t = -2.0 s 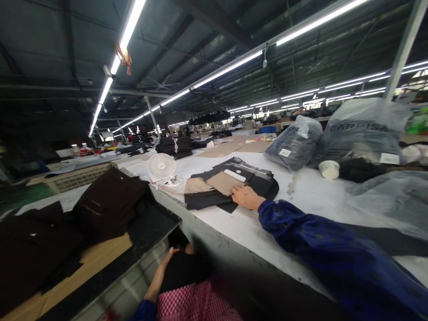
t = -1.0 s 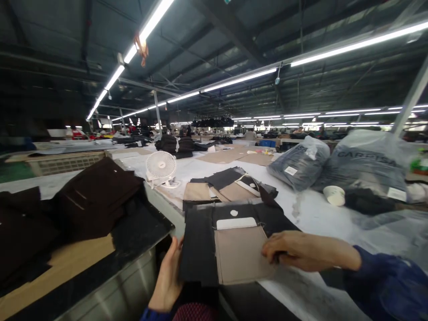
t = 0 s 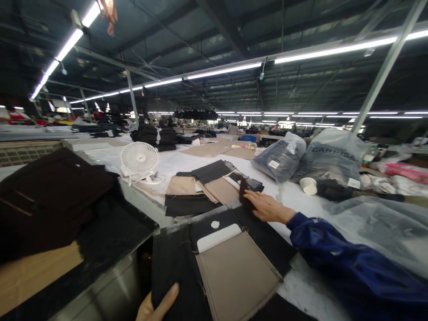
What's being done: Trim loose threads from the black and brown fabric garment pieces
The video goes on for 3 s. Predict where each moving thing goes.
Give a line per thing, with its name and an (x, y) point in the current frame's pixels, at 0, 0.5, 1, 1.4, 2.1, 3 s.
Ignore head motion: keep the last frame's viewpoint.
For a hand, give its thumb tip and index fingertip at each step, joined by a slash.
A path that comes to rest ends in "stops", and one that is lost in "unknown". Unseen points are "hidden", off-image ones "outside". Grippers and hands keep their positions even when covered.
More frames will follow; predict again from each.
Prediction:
black garment panel with tan pocket: hidden hidden (222, 306) outside outside outside
black garment panel with tan pocket: (227, 185) (235, 189) (237, 193) stops
right hand: (254, 210)/(244, 196) (270, 184)/(269, 184) (234, 228)/(225, 225) (224, 282)/(216, 289) outside outside

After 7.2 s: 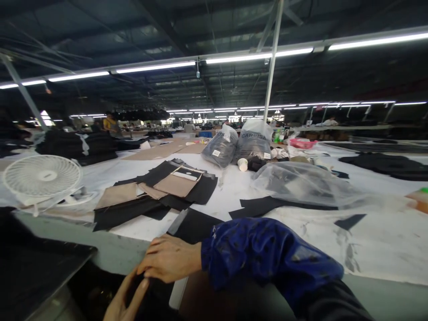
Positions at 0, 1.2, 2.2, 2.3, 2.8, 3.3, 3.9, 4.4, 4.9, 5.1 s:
black garment panel with tan pocket: (189, 287) (205, 267) (180, 307) (180, 310) (183, 313) outside outside outside outside (199, 303)
black fabric strip: (261, 204) (245, 204) (183, 272) (184, 272) (188, 272) (191, 278) (198, 279) (199, 280) (212, 289) (221, 275)
left hand: (148, 278)/(146, 266) (172, 241)/(173, 238) (159, 262)/(165, 243) (162, 263)/(168, 245) (162, 265)/(169, 245) (166, 262)/(173, 251) (175, 260)/(180, 253) (176, 258)/(182, 256) (166, 271)/(178, 269) (162, 289)/(163, 283)
right hand: (139, 286)/(138, 275) (226, 190)/(237, 188) (173, 250)/(161, 257) (173, 251)/(160, 259) (176, 249)/(160, 257) (177, 253)/(163, 262) (178, 247)/(186, 252) (184, 228)/(185, 225) (191, 254)/(196, 249) (196, 234)/(198, 232)

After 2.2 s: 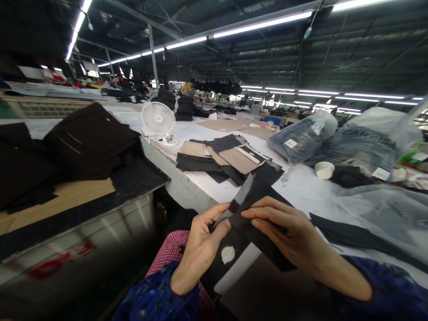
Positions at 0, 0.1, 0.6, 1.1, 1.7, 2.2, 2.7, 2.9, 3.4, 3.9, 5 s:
black garment panel with tan pocket: (251, 269) (253, 273) (254, 277) (253, 284) (256, 289) (255, 290) (254, 293) (261, 278) (230, 259) (266, 239) (268, 252)
black fabric strip: (264, 243) (267, 245) (271, 248) (274, 256) (276, 261) (277, 262) (289, 281) (303, 277) (275, 268) (300, 225) (287, 215)
black fabric strip: (349, 236) (349, 236) (349, 236) (349, 236) (349, 236) (349, 236) (351, 236) (352, 236) (354, 236) (351, 218) (267, 265)
left hand: (235, 218)/(239, 206) (238, 221)/(242, 209) (239, 223)/(243, 209) (245, 223)/(246, 216) (249, 226)/(251, 222) (247, 224)/(249, 225) (238, 229)/(243, 234) (227, 239)/(225, 235) (215, 211)/(209, 207) (235, 205)/(228, 207) (232, 223)/(229, 229)
right hand: (254, 217)/(241, 216) (255, 218)/(240, 217) (255, 217)/(240, 216) (255, 222)/(240, 221) (255, 217)/(260, 226) (266, 204)/(268, 201) (263, 231)/(267, 229) (273, 216)/(274, 215) (335, 214)/(329, 214) (331, 196)/(333, 207) (240, 218)/(252, 227)

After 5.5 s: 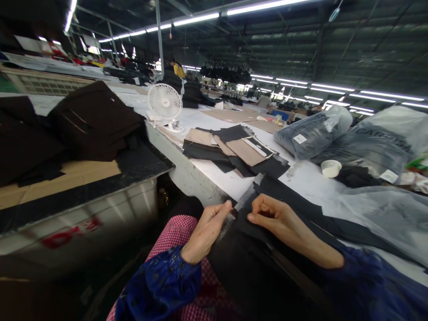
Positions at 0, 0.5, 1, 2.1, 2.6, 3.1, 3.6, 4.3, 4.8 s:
black garment panel with tan pocket: (273, 250) (273, 252) (275, 253) (276, 254) (278, 254) (276, 248) (260, 235) (301, 195) (266, 182)
black fabric strip: (298, 219) (300, 221) (300, 220) (301, 220) (304, 218) (306, 217) (289, 222) (324, 166) (246, 177)
black fabric strip: (266, 257) (264, 258) (265, 260) (265, 260) (266, 261) (263, 260) (235, 252) (294, 223) (300, 207)
left hand: (234, 203)/(235, 222) (233, 202)/(235, 225) (235, 204)/(236, 227) (225, 209)/(229, 213) (243, 222)/(243, 226) (242, 214)/(240, 221) (226, 204)/(223, 210) (270, 175)/(259, 181) (316, 224)/(306, 232)
right hand: (247, 216)/(253, 216) (246, 222)/(240, 218) (245, 224)/(239, 216) (248, 222)/(238, 219) (247, 224)/(238, 219) (251, 223)/(244, 218) (278, 190)/(276, 180) (314, 131)/(318, 129) unknown

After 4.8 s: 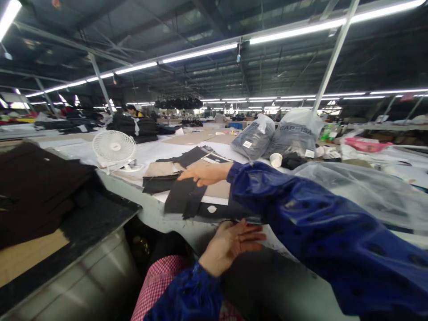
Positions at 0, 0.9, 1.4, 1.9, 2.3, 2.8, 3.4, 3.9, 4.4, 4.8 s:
black garment panel with tan pocket: (213, 196) (222, 191) (225, 192) (226, 191) (227, 192) (225, 192) (225, 192) (227, 192) (223, 193) (222, 193)
black fabric strip: (195, 198) (206, 194) (210, 193) (211, 193) (212, 194) (210, 194) (210, 195) (212, 194) (208, 194) (206, 194)
black fabric strip: (236, 209) (243, 188) (245, 187) (245, 188) (246, 189) (244, 189) (244, 188) (247, 191) (245, 194) (243, 195)
left hand: (251, 217)/(253, 226) (256, 222)/(255, 221) (256, 214)/(257, 218) (260, 212)/(257, 215) (261, 215)/(258, 218) (260, 216)/(258, 220) (264, 214)/(262, 220) (250, 220)/(250, 220) (248, 218)/(248, 219) (247, 218)/(247, 219)

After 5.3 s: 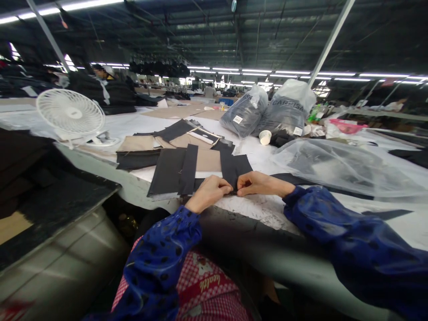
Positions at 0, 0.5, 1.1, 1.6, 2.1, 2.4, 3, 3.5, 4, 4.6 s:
left hand: (230, 191)/(232, 191) (231, 191)/(230, 195) (230, 189)/(230, 192) (223, 191)/(221, 192) (221, 189)/(220, 193) (225, 186)/(226, 189) (222, 189)/(224, 185) (225, 189)/(220, 188) (218, 185)/(220, 188) (217, 190)/(219, 187)
right hand: (237, 196)/(241, 194) (238, 195)/(241, 194) (236, 192)/(237, 186) (236, 191)/(238, 190) (225, 191)/(238, 188) (233, 186)/(246, 183) (236, 186)/(235, 184) (234, 186)/(235, 184) (231, 186)/(235, 184) (224, 189)/(224, 187)

